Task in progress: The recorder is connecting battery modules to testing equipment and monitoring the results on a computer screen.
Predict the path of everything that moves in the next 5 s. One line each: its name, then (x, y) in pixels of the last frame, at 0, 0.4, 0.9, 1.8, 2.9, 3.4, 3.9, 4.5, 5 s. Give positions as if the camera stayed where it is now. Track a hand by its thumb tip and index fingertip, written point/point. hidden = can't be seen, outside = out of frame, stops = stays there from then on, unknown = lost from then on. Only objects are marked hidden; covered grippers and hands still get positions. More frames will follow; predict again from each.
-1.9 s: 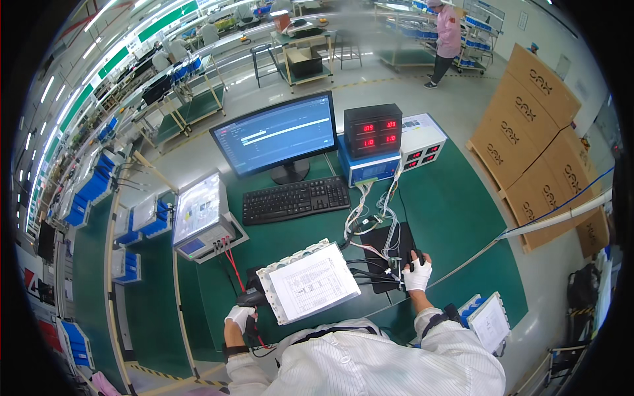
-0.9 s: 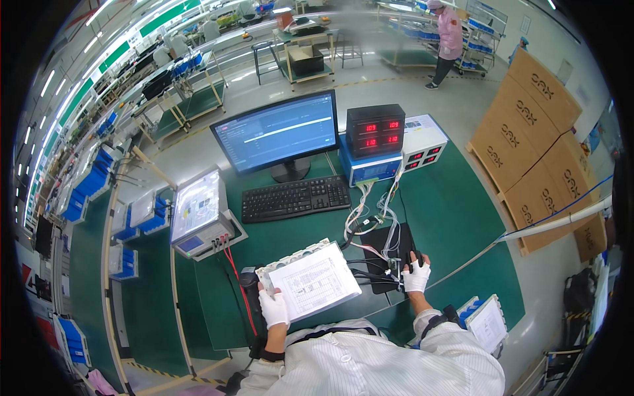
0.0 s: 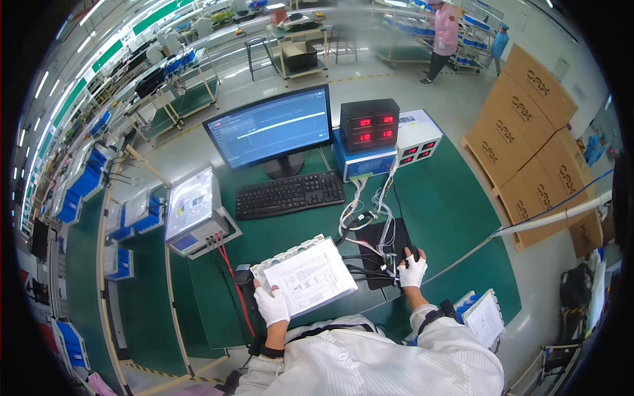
battery module with blue cells and paper sheet: (306, 278) (306, 278) (306, 278) (306, 278) (306, 277) (302, 287) (300, 289) (320, 294) (307, 305)
white test wire harness with connectors: (369, 212) (369, 212) (366, 214) (373, 227) stops
left hand: (275, 288)/(255, 280) (274, 288)/(255, 280) (271, 286)/(253, 279) (269, 287)/(252, 279) (266, 285)/(260, 281) (245, 254)/(255, 254) (277, 226)/(278, 228) (313, 299)/(315, 295) (311, 377)/(315, 372)
right hand: (405, 263)/(408, 249) (409, 257)/(420, 246) (373, 203)/(366, 202) (393, 249)/(395, 252) (340, 260)/(341, 256) (318, 288)/(322, 290) (289, 333)/(292, 320) (297, 341)/(297, 329) (398, 390)/(400, 382)

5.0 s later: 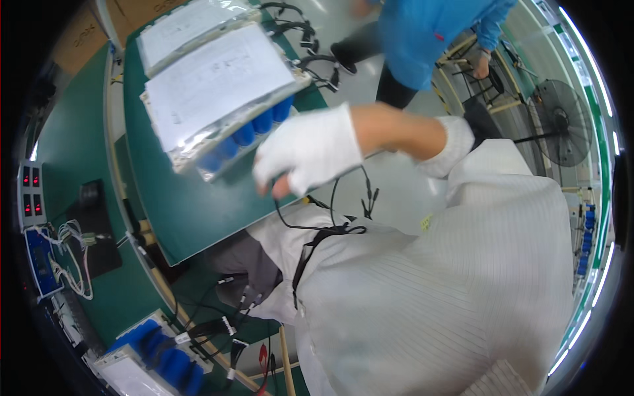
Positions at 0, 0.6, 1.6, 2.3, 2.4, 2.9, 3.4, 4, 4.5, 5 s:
red alligator clip with lead: (263, 356) (263, 356) (263, 356) (263, 356) (263, 356) (263, 356) (263, 356) (268, 365) (294, 358) outside
left hand: (285, 349)/(281, 335) (329, 209)/(318, 184) (358, 238)/(361, 219) (261, 244)/(249, 212) (250, 245)/(247, 205) (279, 329)/(276, 318) (299, 319)/(294, 311) (266, 375)/(265, 386) (280, 367)/(279, 367) (264, 395)/outside
right hand: (292, 194)/(276, 189) (418, 197)/(408, 203) unknown

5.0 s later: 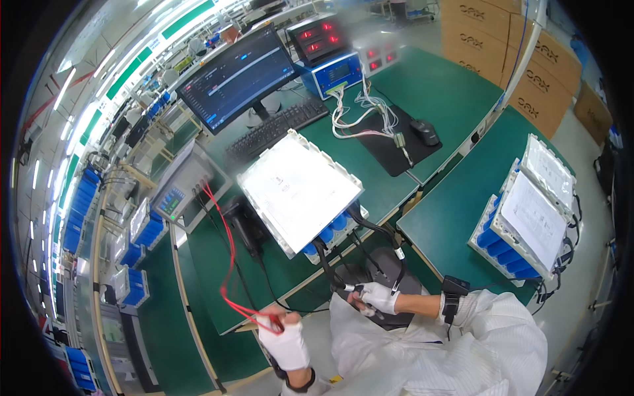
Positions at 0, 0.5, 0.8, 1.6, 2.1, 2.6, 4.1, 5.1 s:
red alligator clip with lead: (277, 322) (253, 250) (255, 244) (275, 231) stops
black test clip with lead: hidden hidden hidden hidden (265, 320) (320, 342) (328, 328) (322, 327)
left hand: (294, 311)/(285, 313) (234, 225)/(251, 236) (221, 236)/(249, 247) (244, 263)/(233, 250) (274, 315)/(273, 316) (305, 334)/(307, 328) (306, 324)/(313, 318) (308, 316)/(315, 316)
right hand: (354, 295)/(351, 302) (357, 296)/(355, 307) (357, 297)/(354, 309) (360, 304)/(362, 314) (353, 310)/(360, 319) (355, 316)/(360, 327) (356, 311)/(353, 318) (409, 131)/(413, 119)

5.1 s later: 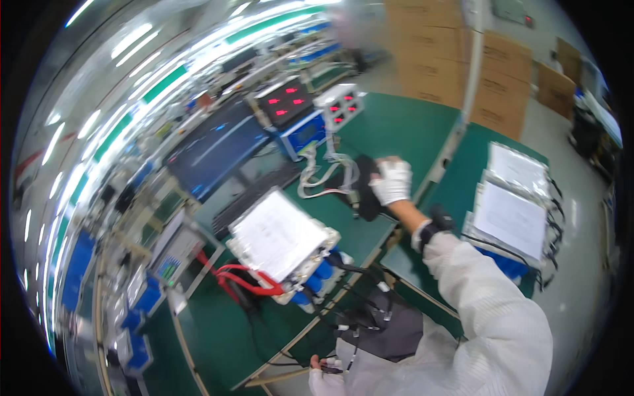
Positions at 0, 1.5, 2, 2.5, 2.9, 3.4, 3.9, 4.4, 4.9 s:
black test clip with lead: (330, 369) (333, 369) (312, 379) (293, 388) (348, 362) (330, 365) (336, 365) (342, 366) (348, 367)
left hand: (314, 362)/(320, 361) (318, 360)/(323, 359) (318, 360)/(321, 354) (303, 383)/(289, 380) (357, 355)/(355, 353) (338, 351)/(339, 354) (346, 350)/(344, 351) (337, 354)/(334, 356) (346, 362)/(337, 358)
right hand: (377, 176)/(379, 164) (388, 180)/(391, 165) (363, 337)/(360, 340) (368, 372)/(372, 373) (374, 370)/(364, 368) (368, 362)/(349, 356) (368, 360)/(350, 354) (359, 351)/(357, 346) (363, 336)/(358, 331)

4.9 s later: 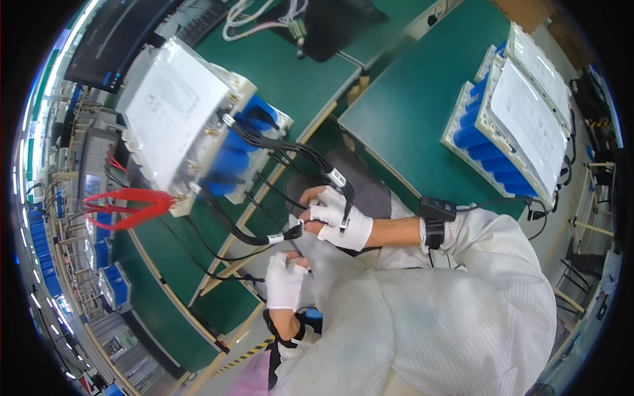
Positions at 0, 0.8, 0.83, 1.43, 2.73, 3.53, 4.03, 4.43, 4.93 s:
red alligator clip with lead: (147, 205) (146, 190) (147, 187) (159, 169) stops
black test clip with lead: (300, 265) (256, 273) (254, 273) (225, 277) (283, 261) (284, 261) (281, 259) (287, 256) (288, 255)
left hand: (297, 260)/(287, 253) (96, 210)/(126, 179) (98, 206)/(129, 175) (209, 276)/(189, 285) (254, 263)/(263, 255) (258, 264)/(267, 251) (251, 255)/(263, 243) (266, 243)/(272, 244) (269, 242)/(274, 245)
right hand: (314, 228)/(308, 222) (314, 218)/(314, 230) (314, 218)/(314, 230) (315, 240)/(317, 248) (313, 237)/(312, 242) (313, 232)/(311, 238) (357, 15)/outside (345, 21)/outside (355, 17)/(349, 1)

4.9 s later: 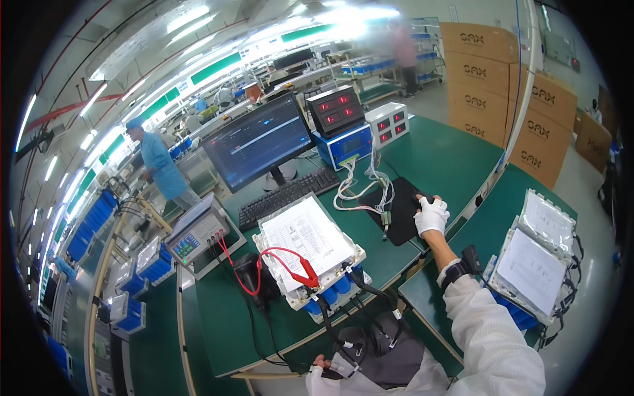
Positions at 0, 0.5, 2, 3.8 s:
black test clip with lead: (331, 373) (333, 373) (336, 365) (315, 378)
left hand: (319, 359)/(323, 363) (319, 359)/(324, 362) (340, 362)/(339, 356) (335, 364)/(331, 360)
right hand: (422, 211)/(420, 197) (428, 237)/(429, 223) (364, 373)/(353, 371) (377, 327)/(377, 318)

